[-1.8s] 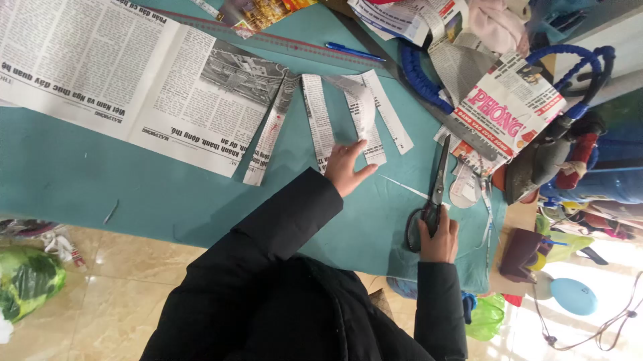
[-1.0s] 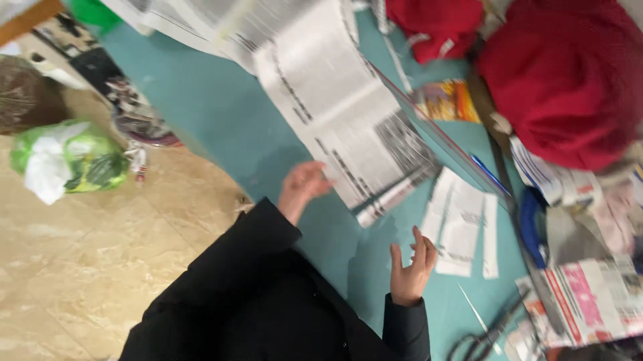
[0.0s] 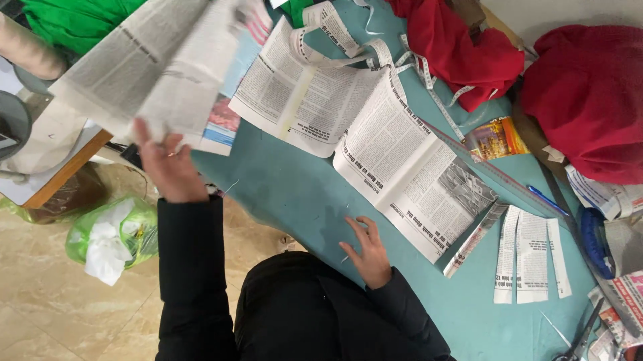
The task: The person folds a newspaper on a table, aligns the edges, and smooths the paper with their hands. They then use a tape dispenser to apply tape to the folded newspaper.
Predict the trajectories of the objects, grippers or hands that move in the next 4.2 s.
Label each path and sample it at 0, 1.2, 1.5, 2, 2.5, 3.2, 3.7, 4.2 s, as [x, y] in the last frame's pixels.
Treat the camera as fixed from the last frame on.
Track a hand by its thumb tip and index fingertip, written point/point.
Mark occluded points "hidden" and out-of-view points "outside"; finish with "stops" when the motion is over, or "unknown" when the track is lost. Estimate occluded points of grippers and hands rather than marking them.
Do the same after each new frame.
long newspaper pattern with slit end: [397, 150] [397, 150] [397, 150] [397, 150] [397, 150] [397, 150] [397, 150] [407, 142]
creased newspaper sheet with colored back: [171, 70] [292, 188] [353, 211] [404, 263] [412, 280] [401, 275] [380, 263] [377, 273]
left hand: [149, 143]/[136, 124] [334, 274]/[326, 242] [374, 307]/[374, 279] [330, 279]/[314, 278] [315, 275]/[302, 269] [270, 243]/[253, 238] [392, 234]/[394, 223] [410, 219]/[440, 200]
right hand: [342, 243]/[347, 220] [339, 267]/[345, 223] [397, 286]/[402, 270] outside outside outside outside outside

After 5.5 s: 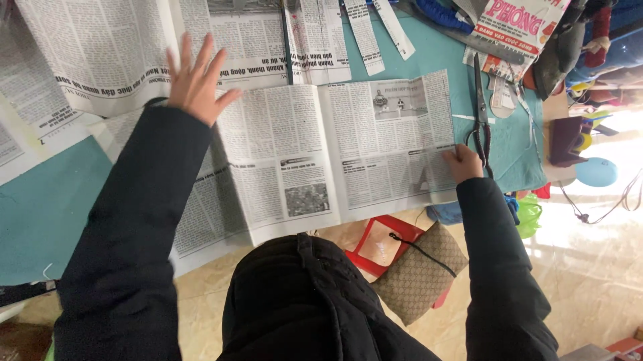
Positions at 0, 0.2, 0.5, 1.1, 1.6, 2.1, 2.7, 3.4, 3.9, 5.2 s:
long newspaper pattern with slit end: [156, 45] [162, 52] [162, 52] [162, 52] [162, 52] [162, 52] [162, 44] [166, 42] [163, 39] [191, 132]
creased newspaper sheet with colored back: [281, 160] [288, 166] [292, 167] [295, 165] [289, 165] [282, 159] stops
left hand: [242, 90]/[223, 49] [184, 138]/[144, 118] [172, 213]/[128, 222] [148, 214]/[103, 232] [122, 221]/[117, 234] [177, 154]/[167, 147] [175, 86]/[186, 102] [237, 69]/[240, 78] [238, 69]/[242, 73] [231, 200]/[217, 174]
right hand: [445, 152]/[460, 161] [447, 148]/[462, 157] [450, 141]/[455, 148] [452, 136]/[464, 144] [446, 136]/[456, 138] [437, 78]/[448, 60] [371, 18]/[380, 9] [335, 16]/[346, 16] outside/[319, 14] [368, 149]/[361, 139]

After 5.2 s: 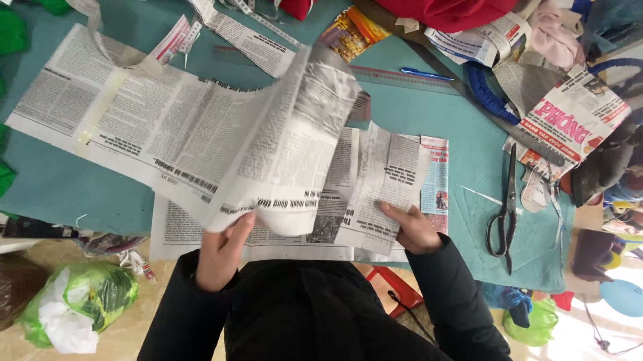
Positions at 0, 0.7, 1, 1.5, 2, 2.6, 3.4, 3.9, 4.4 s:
long newspaper pattern with slit end: [236, 145] [208, 142] [211, 137] [209, 143] [231, 156] [226, 154] [223, 160] [208, 147] [197, 119]
creased newspaper sheet with colored back: [321, 226] [321, 226] [321, 226] [321, 226] [330, 238] [335, 225] [350, 238] [348, 237] [346, 210]
left hand: [248, 214]/[244, 187] [189, 189]/[193, 177] [219, 183]/[223, 183] [222, 200]/[222, 195] [285, 226]/[280, 222] [280, 208]/[269, 185] [104, 154]/[41, 173] [61, 141]/[59, 151] [86, 159]/[37, 154]
right hand: [386, 205]/[383, 194] [396, 204]/[390, 195] [369, 187]/[363, 181] [381, 203]/[378, 198] [403, 215]/[421, 191] [451, 218]/[461, 194] [503, 233]/[516, 223] [491, 235]/[505, 227] [491, 216]/[505, 206]

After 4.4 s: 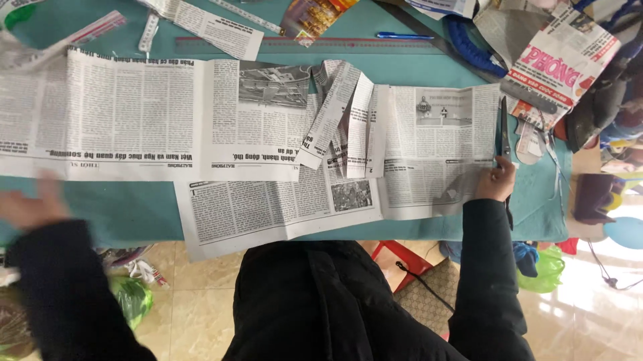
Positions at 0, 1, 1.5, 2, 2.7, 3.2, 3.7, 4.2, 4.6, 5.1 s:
long newspaper pattern with slit end: [166, 118] [166, 118] [166, 118] [167, 107] [169, 110] [179, 122] [192, 119] [196, 124] [186, 122] [181, 120]
creased newspaper sheet with colored back: [337, 186] [316, 185] [283, 185] [283, 185] [283, 185] [283, 185] [339, 213] [315, 206] stops
left hand: [57, 171]/[2, 172] [160, 199]/[137, 199] [328, 190]/[316, 163] [328, 176]/[325, 154] [330, 174]/[331, 163] [337, 194]/[337, 193] [330, 204]/[330, 188] [289, 175]/[289, 161] [312, 150]/[319, 126] [285, 132]/[287, 112]
right hand: [485, 170]/[497, 158] [473, 181]/[482, 170] [399, 173]/[403, 160] [344, 140]/[369, 130] [397, 145]/[398, 142] [407, 170]/[409, 161] [453, 165]/[465, 149] [399, 135]/[400, 121] [366, 131]/[370, 124] [378, 103]/[380, 91]

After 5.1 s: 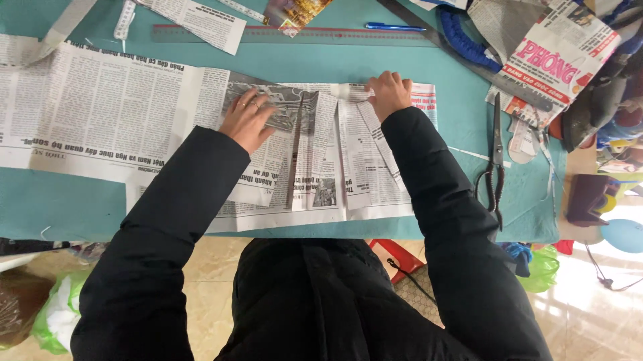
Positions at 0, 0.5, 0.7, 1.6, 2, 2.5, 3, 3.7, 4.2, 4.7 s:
long newspaper pattern with slit end: [151, 120] [160, 117] [148, 118] [148, 118] [148, 118] [148, 118] [148, 118] [132, 119] [147, 116] [150, 116]
creased newspaper sheet with colored back: [286, 216] [286, 212] [285, 211] [287, 205] [283, 206] [277, 205] [273, 210] [272, 210] [281, 212] [281, 212]
left hand: [272, 130]/[274, 109] [281, 105]/[282, 79] [278, 109]/[279, 80] [256, 123]/[260, 90] [252, 123]/[255, 88] [247, 116]/[247, 79] [239, 108]/[237, 71] [292, 156]/[258, 125] [284, 166]/[264, 124] [286, 164]/[264, 124]
right hand: [370, 101]/[372, 88] [411, 172]/[424, 151] [412, 206]/[434, 181] [462, 195]/[476, 185] [443, 191]/[443, 178] [436, 186]/[433, 167] [412, 166]/[436, 155] [412, 158]/[432, 152] [408, 156]/[428, 149] [400, 155]/[416, 150]

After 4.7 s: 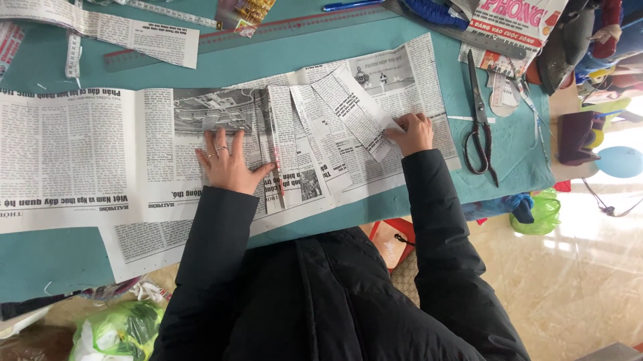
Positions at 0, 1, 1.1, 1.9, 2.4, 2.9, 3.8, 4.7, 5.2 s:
left hand: [272, 167]/[240, 132] [270, 164]/[241, 132] [270, 162]/[241, 131] [271, 163]/[241, 132] [273, 163]/[240, 132] [272, 162]/[242, 132] [272, 163]/[243, 132] [272, 138]/[252, 105] [326, 121]/[315, 79]
right hand: [384, 133]/[399, 124] [345, 170]/[348, 144] [347, 173]/[353, 145] [326, 181]/[343, 152] [358, 154]/[371, 132] [297, 184]/[306, 160] [295, 191]/[303, 169] [384, 161]/[396, 131] [390, 168]/[394, 133]

